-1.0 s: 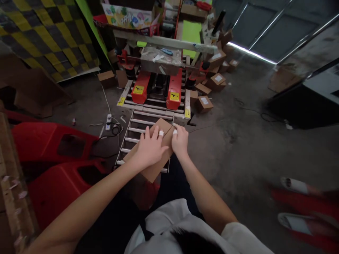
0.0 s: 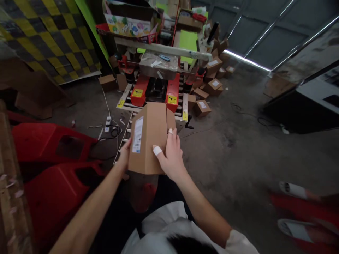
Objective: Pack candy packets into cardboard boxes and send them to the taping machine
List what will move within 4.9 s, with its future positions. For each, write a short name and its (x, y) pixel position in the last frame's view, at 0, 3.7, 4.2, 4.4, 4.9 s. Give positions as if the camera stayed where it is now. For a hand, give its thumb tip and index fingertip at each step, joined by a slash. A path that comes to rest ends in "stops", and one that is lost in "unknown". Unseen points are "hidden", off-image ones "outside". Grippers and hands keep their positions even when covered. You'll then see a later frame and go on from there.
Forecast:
left hand: (132, 140)/(142, 145) (133, 156)/(118, 127) (150, 152)/(154, 146) (146, 145)/(153, 141) (144, 151)/(118, 133)
right hand: (153, 146)/(167, 131) (175, 134)/(163, 125) (154, 136)/(156, 135) (153, 134)/(155, 134) (180, 139)/(179, 138)

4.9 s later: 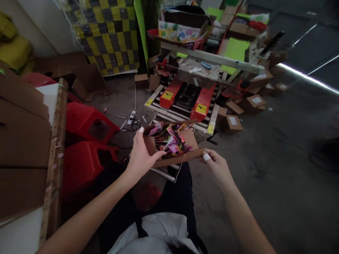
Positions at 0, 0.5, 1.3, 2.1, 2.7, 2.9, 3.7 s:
cardboard box of candy packets: (172, 143) (165, 143) (164, 142) (168, 144) (170, 150) (169, 152) (173, 155)
left hand: (163, 151)/(144, 127) (153, 143)/(142, 131) (148, 136)/(148, 131) (164, 147)/(161, 141) (147, 122)/(155, 115) (162, 130)/(171, 124) (175, 149)/(177, 136)
right hand: (203, 150)/(201, 149) (177, 150)/(183, 124) (165, 143)/(165, 140) (167, 148)/(169, 135) (168, 141)/(173, 125) (163, 145)/(161, 139) (195, 144)/(201, 132)

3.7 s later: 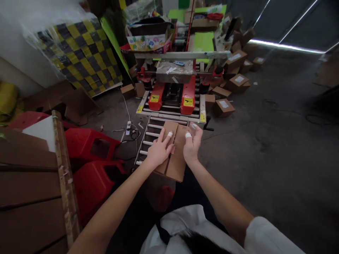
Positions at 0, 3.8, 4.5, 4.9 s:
cardboard box of candy packets: hidden (170, 135) (164, 139) (166, 144)
left hand: (173, 145)/(172, 133) (155, 141)/(141, 125) (172, 143)/(170, 127) (171, 146)/(165, 132)
right hand: (188, 135)/(191, 123) (187, 127)/(184, 113) (174, 137)/(174, 129) (168, 143)/(164, 133)

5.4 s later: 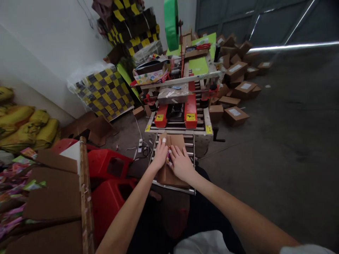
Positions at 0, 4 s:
right hand: (170, 162)/(169, 151) (172, 144)/(171, 146)

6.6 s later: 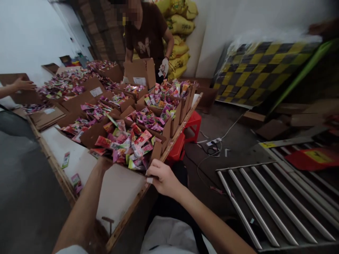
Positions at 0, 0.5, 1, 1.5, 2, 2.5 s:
cardboard box of candy packets: (125, 145) (234, 188) (331, 211) outside (292, 202) (289, 199)
right hand: (151, 178)/(149, 182) (301, 234)/(300, 237) outside outside outside/(330, 219) outside

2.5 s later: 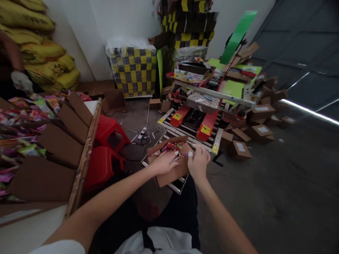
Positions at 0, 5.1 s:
right hand: (190, 154)/(190, 147) (188, 148)/(186, 141)

